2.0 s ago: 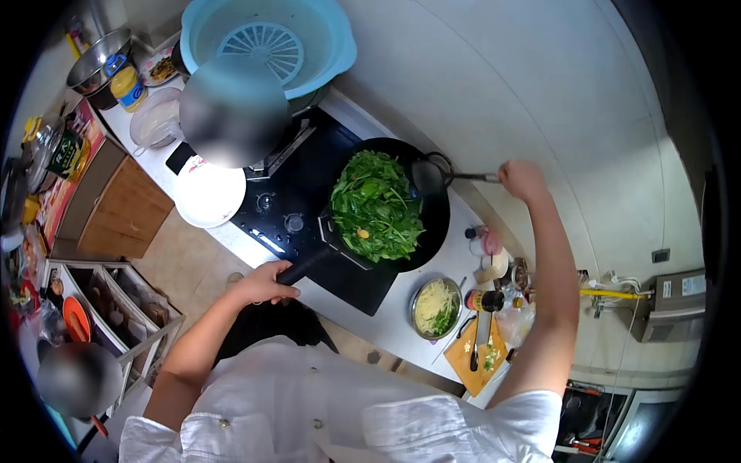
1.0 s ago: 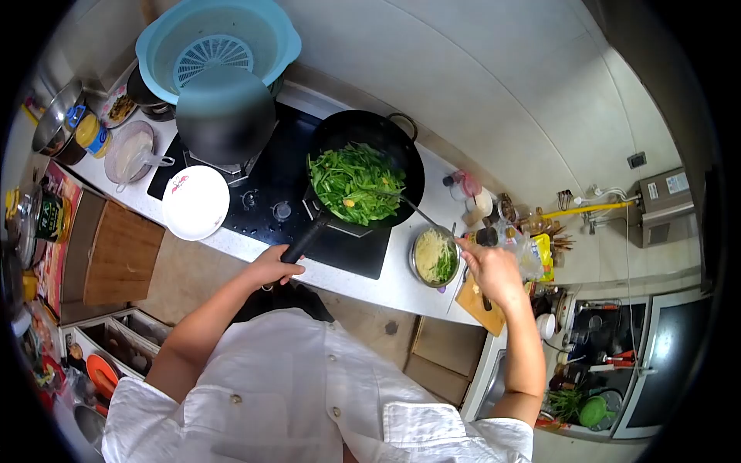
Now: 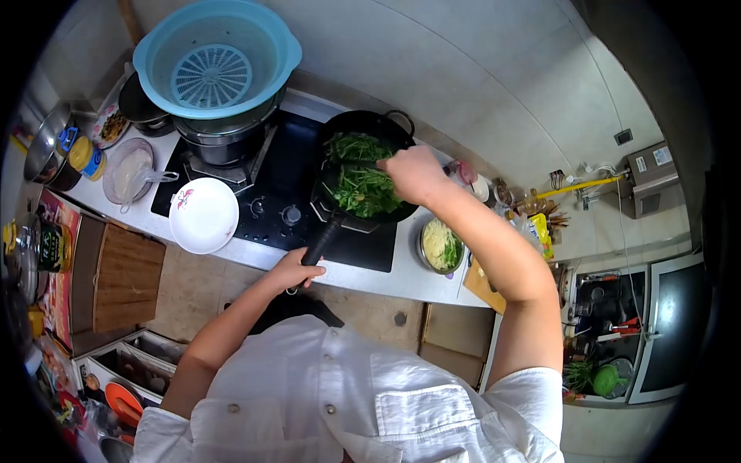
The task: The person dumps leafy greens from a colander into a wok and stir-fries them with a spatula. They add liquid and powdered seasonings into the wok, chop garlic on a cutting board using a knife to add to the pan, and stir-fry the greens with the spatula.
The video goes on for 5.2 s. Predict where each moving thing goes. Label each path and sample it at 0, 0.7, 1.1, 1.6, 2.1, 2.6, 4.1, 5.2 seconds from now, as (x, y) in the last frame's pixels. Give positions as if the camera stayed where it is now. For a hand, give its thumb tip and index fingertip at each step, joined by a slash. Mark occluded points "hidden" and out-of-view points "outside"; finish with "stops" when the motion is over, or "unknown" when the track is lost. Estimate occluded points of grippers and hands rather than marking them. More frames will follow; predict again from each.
metal spatula: (368, 166) (349, 180) (411, 177) (415, 210) (382, 212) (382, 199) (396, 212) (428, 201)
leafy greens: (362, 176) (365, 158) (370, 174) (378, 175) (370, 176) stops
right hand: (403, 181)/(393, 174) (369, 194)/(370, 194) (431, 204)/(429, 193) (440, 254)/(437, 236) (399, 247)/(395, 227) (396, 224)/(393, 208) (419, 241)/(417, 227) (446, 215)/(452, 217)

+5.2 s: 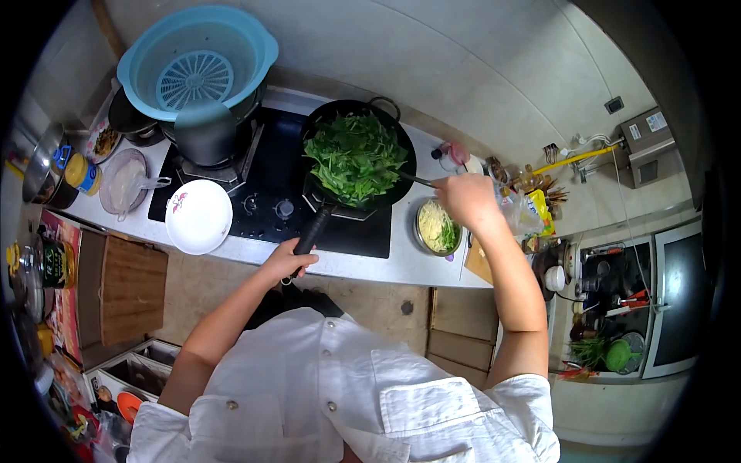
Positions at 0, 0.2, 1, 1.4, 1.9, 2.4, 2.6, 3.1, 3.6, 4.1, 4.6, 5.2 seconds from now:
metal spatula: (415, 179) (402, 179) (406, 198) (408, 181) (399, 203) (393, 175) (388, 207) (374, 196) (387, 183) (409, 177) (425, 166) (406, 158)
leafy greens: (353, 159) (353, 157) (350, 157) (350, 157) (351, 157) (349, 157) (348, 157) (348, 157) (349, 158) (349, 154) (347, 148) (344, 146)
right hand: (433, 192)/(441, 193) (420, 199)/(424, 198) (429, 219)/(428, 214) (423, 195)/(425, 196) (415, 222)/(417, 218) (410, 199)/(412, 193) (405, 227)/(409, 223) (395, 214)/(396, 217) (406, 203)/(406, 205) (429, 187)/(432, 191) (459, 149)/(463, 152) (430, 169)/(437, 175)

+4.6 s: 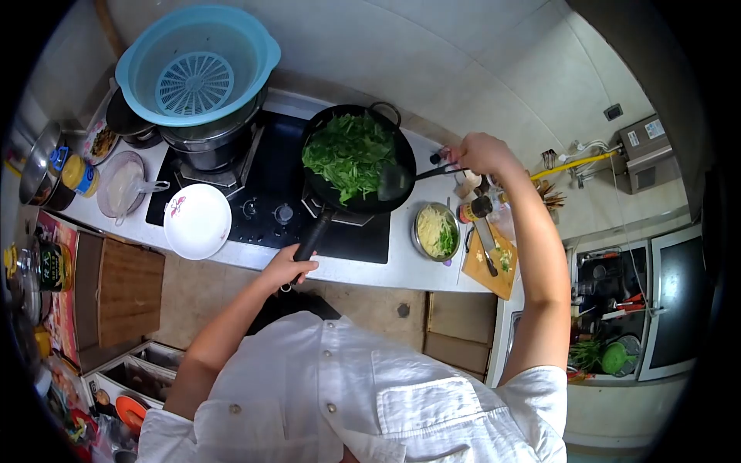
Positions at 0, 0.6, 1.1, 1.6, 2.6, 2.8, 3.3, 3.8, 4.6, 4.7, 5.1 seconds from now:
metal spatula: (426, 175) (407, 165) (392, 205) (426, 159) (382, 209) (416, 212) (419, 184) (392, 199) (400, 207) (410, 223) (408, 186)
leafy greens: (348, 155) (345, 152) (342, 161) (344, 164) (347, 179) (353, 180) (348, 162) (350, 168) (360, 172) (359, 172) (361, 165)
right hand: (460, 158)/(465, 161) (431, 176)/(437, 182) (433, 249)/(421, 228) (461, 162)/(460, 164) (419, 258)/(413, 237) (451, 251)/(444, 235) (441, 212)/(437, 203) (406, 234)/(404, 218) (425, 232)/(424, 217) (433, 246)/(434, 235) (416, 202)/(418, 197)

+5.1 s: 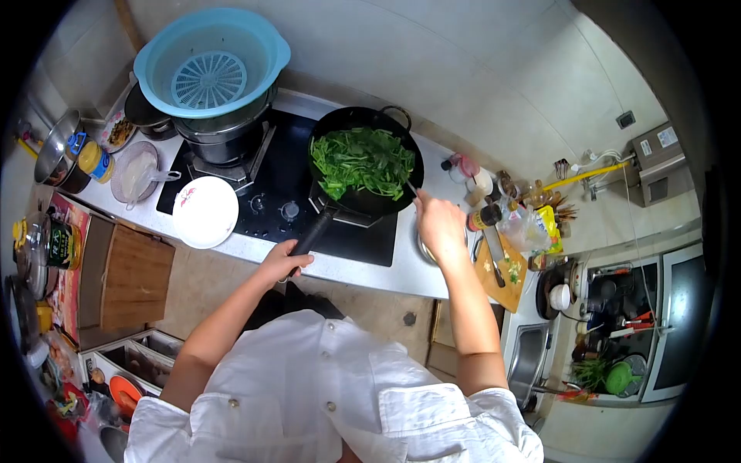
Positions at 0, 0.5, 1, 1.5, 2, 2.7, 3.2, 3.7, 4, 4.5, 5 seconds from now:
metal spatula: (409, 185) (388, 196) (397, 205) (384, 200) (409, 179) (397, 195) (396, 206) (409, 208) (419, 191) (432, 184) (412, 162)
right hand: (415, 200)/(419, 196) (401, 230)/(403, 209) (418, 232)/(420, 221) (401, 226)/(407, 213) (417, 194)/(422, 188) (412, 215)/(419, 218) (414, 230)/(412, 218) (422, 218)/(427, 219) (438, 208)/(447, 212) (459, 183)/(462, 188) (441, 175)/(443, 176)

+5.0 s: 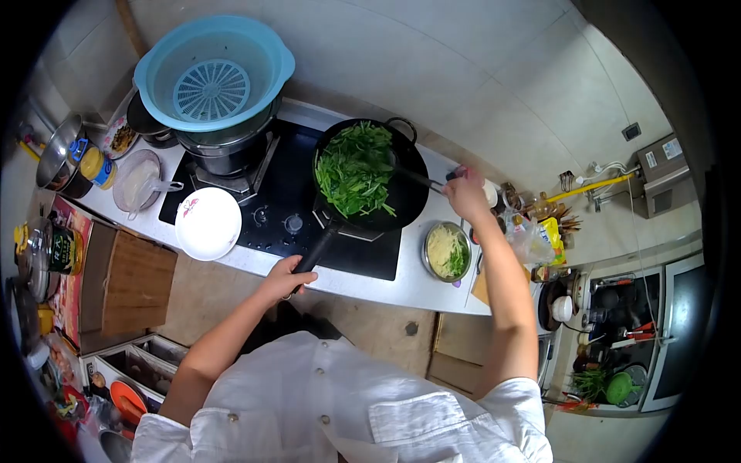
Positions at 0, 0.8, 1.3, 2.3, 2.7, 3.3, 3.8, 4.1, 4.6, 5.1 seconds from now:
metal spatula: (418, 178) (418, 165) (430, 152) (396, 180) (427, 220) (388, 209) (396, 195) (356, 183) (419, 216) (410, 219)
leafy greens: (354, 170) (353, 177) (352, 181) (355, 190) (359, 192) (348, 176) (346, 172) (347, 177) (372, 186) (371, 180)
left hand: (316, 276)/(309, 273) (317, 276)/(311, 270) (315, 275)/(310, 266) (315, 276)/(311, 265) (317, 276)/(312, 269) (286, 283)/(290, 281) (295, 285)/(298, 282) stops
right hand: (447, 192)/(449, 192) (441, 175)/(447, 175) (462, 154)/(468, 157) (440, 201)/(432, 190) (471, 250)/(466, 239) (436, 201)/(420, 193) (439, 202)/(423, 195) (374, 181)/(374, 182) (444, 253)/(446, 241) (428, 239)/(426, 230)

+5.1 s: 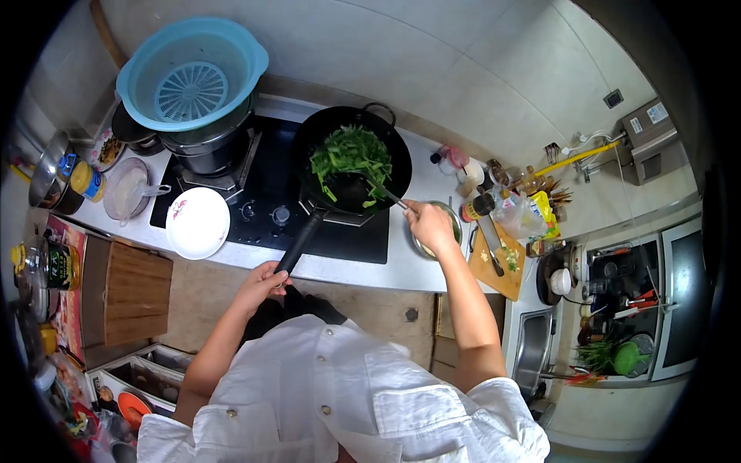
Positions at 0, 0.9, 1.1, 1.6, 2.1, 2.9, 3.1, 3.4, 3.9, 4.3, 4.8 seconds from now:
metal spatula: (393, 197) (369, 203) (384, 168) (377, 204) (387, 185) (402, 209) (396, 183) (427, 166) (407, 170) (398, 126) (387, 192)
leafy greens: (351, 162) (352, 166) (352, 166) (351, 166) (351, 164) (352, 164) (351, 164) (347, 163) (340, 161) (338, 166) (334, 170)
right hand: (412, 215)/(410, 206) (386, 225)/(386, 214) (393, 192)/(393, 184) (390, 234)/(391, 222) (395, 205)/(395, 195) (421, 218)/(425, 220) (415, 197)/(419, 198) (455, 159)/(454, 163) (450, 178)/(446, 176) (429, 117)/(430, 115) (425, 221)/(414, 204)

